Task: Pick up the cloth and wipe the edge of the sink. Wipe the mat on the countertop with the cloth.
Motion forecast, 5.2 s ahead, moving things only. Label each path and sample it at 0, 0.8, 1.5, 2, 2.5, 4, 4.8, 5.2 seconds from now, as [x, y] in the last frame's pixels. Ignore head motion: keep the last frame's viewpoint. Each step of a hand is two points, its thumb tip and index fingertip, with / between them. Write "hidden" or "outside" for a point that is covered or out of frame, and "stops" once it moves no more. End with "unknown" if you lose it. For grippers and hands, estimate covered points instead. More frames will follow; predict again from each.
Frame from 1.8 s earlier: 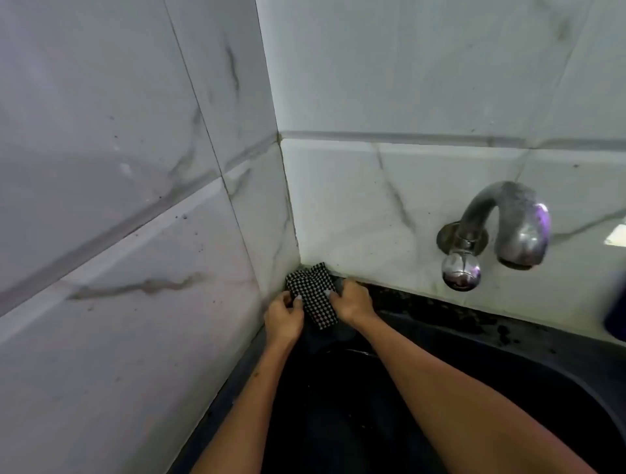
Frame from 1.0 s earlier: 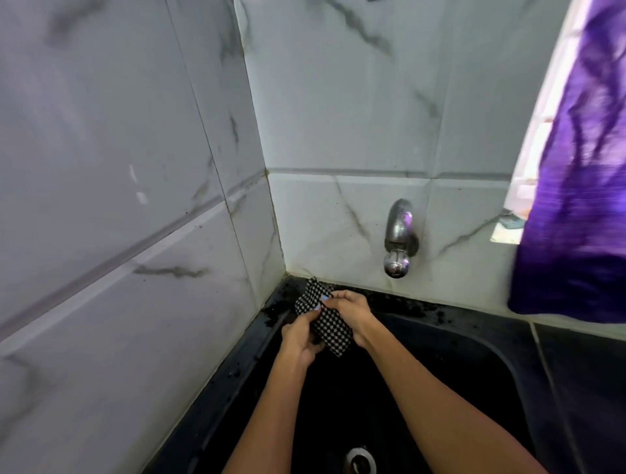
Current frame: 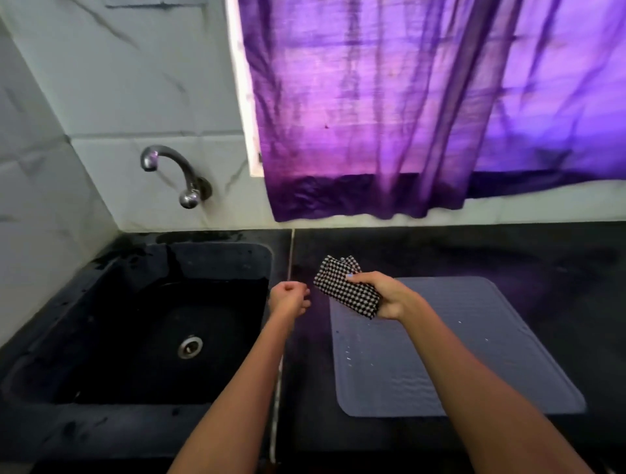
black-and-white checkered cloth: [346, 285] [351, 320] [352, 315] [370, 294] [354, 306] [358, 293] [381, 288] [420, 264]
left hand: [303, 286]/[308, 287] [333, 339]/[325, 317] [335, 339]/[324, 314] [335, 338]/[324, 310] [335, 336]/[325, 313] [337, 324]/[324, 300] stops
right hand: [345, 283]/[341, 288] [346, 354]/[349, 343] [346, 337]/[346, 317] [378, 289]/[371, 280] [348, 329]/[343, 301] [357, 313]/[348, 289] [384, 309]/[372, 282] [424, 276]/[420, 256]

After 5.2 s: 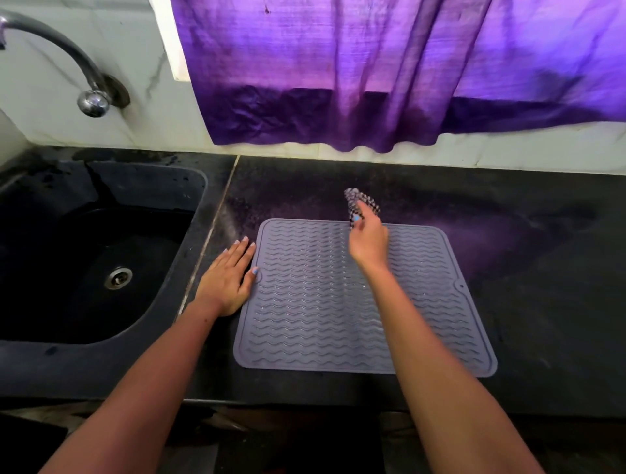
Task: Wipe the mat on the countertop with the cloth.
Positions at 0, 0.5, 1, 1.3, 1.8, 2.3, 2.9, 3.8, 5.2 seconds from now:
black-and-white checkered cloth: [360, 208] [345, 236] [368, 232] [371, 230] [387, 232] [420, 222] [415, 236] [437, 252] [446, 296]
left hand: [254, 269]/[249, 243] [254, 268]/[248, 243] [251, 267]/[249, 242] [251, 267]/[249, 243] [252, 267]/[248, 244] [253, 267]/[249, 244] [253, 268]/[249, 245] [247, 273]/[245, 250] [241, 277]/[242, 258]
right hand: [361, 223]/[363, 199] [342, 256]/[336, 228] [357, 255]/[360, 224] [370, 241]/[366, 221] [380, 252]/[379, 223] [428, 226]/[429, 212] [407, 252]/[403, 227] [431, 264]/[427, 242] [432, 324]/[438, 282]

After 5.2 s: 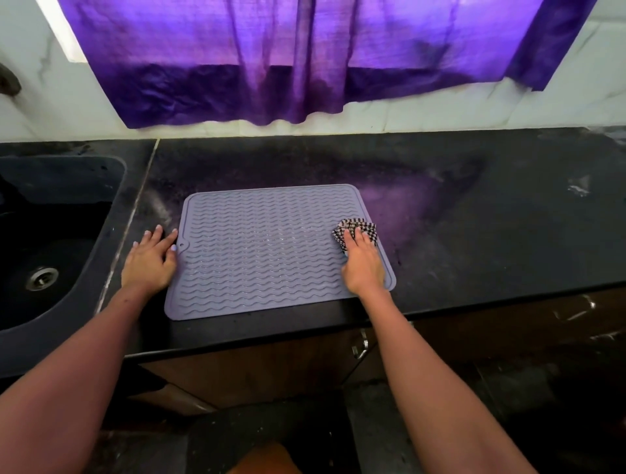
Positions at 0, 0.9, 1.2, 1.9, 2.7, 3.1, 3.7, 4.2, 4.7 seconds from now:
black-and-white checkered cloth: [355, 236] [370, 245] [379, 238] [364, 241] [315, 238] [282, 257] [256, 268] [254, 248] [231, 267]
left hand: [171, 248]/[170, 232] [170, 255]/[169, 239] [173, 257]/[167, 242] [174, 260]/[168, 244] [174, 260]/[169, 244] [174, 258]/[169, 242] [168, 262]/[171, 247] [169, 262]/[169, 241] [167, 262]/[167, 241]
right hand: [347, 261]/[348, 225] [354, 270]/[361, 235] [384, 246]/[384, 227] [364, 247]/[368, 229] [310, 245]/[318, 228] [273, 280]/[274, 248] [234, 292]/[251, 261] [253, 248]/[259, 233] [221, 292]/[220, 259]

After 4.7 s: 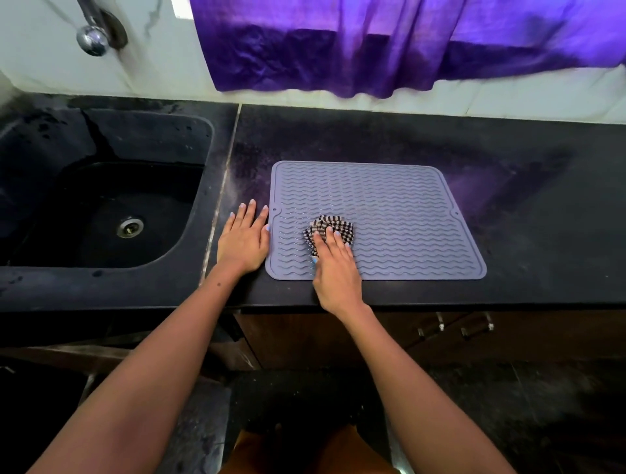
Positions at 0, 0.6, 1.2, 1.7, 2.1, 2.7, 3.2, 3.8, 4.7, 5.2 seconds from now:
black-and-white checkered cloth: [329, 236] [308, 236] [289, 231] [290, 232] [298, 213] [312, 183] [291, 202] [300, 197] [294, 174] [295, 165]
left hand: [265, 224]/[262, 205] [266, 228]/[265, 207] [243, 233]/[253, 208] [249, 233]/[256, 208] [260, 227]/[260, 204] [266, 226]/[264, 206] [266, 221]/[265, 207] [271, 205]/[271, 183] [269, 202]/[267, 180] [269, 201]/[267, 179]
right hand: [318, 259]/[318, 227] [284, 258]/[294, 227] [274, 246]/[279, 216] [285, 236]/[285, 217] [278, 233]/[287, 205] [301, 192]/[308, 170] [289, 216]/[281, 195] [293, 220]/[290, 186] [297, 166]/[297, 159] [285, 188]/[287, 156]

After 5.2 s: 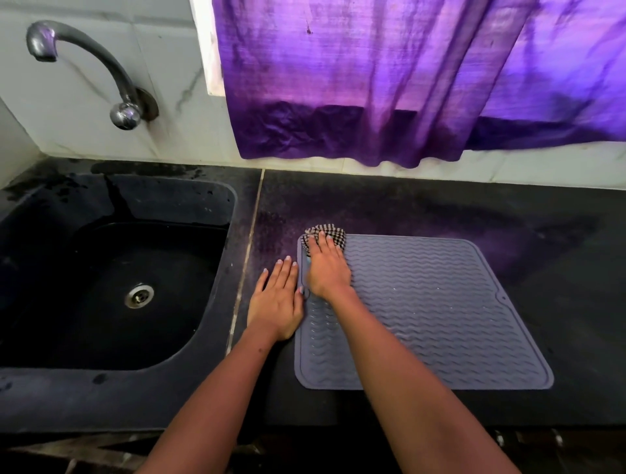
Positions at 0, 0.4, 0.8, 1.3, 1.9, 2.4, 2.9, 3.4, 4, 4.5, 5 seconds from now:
black-and-white checkered cloth: [324, 240] [358, 220] [354, 248] [384, 270] [410, 262] [404, 285] [424, 289] [436, 287] [448, 282] [464, 288] [496, 279]
right hand: [313, 265]/[315, 231] [354, 230]/[355, 211] [339, 267]/[345, 239] [373, 282]/[370, 261] [418, 254]/[405, 256] [404, 310]/[394, 273] [411, 298]/[412, 281] [446, 281]/[442, 265] [437, 298]/[442, 273] [451, 305]/[457, 282] [505, 269]/[495, 271]

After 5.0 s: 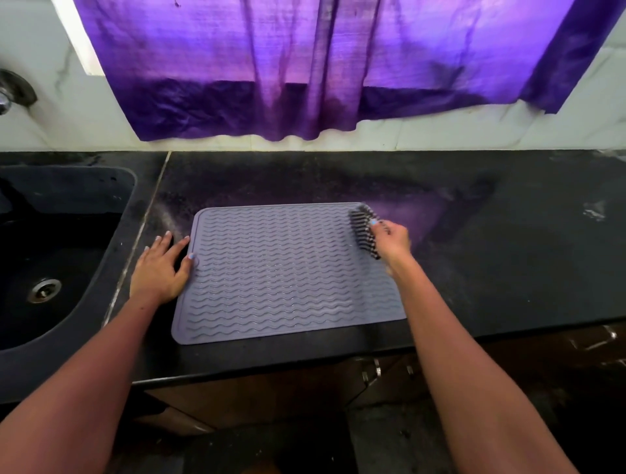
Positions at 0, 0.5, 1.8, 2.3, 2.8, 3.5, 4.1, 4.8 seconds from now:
black-and-white checkered cloth: [366, 231] [371, 243] [386, 270] [393, 273] [385, 272] [333, 270] [307, 275] [309, 266]
right hand: [371, 221]/[366, 224] [367, 259]/[366, 239] [369, 285]/[383, 258] [395, 263]/[391, 252] [371, 288]/[377, 263] [306, 288]/[325, 258] [296, 295]/[303, 257] [308, 258]/[307, 238]

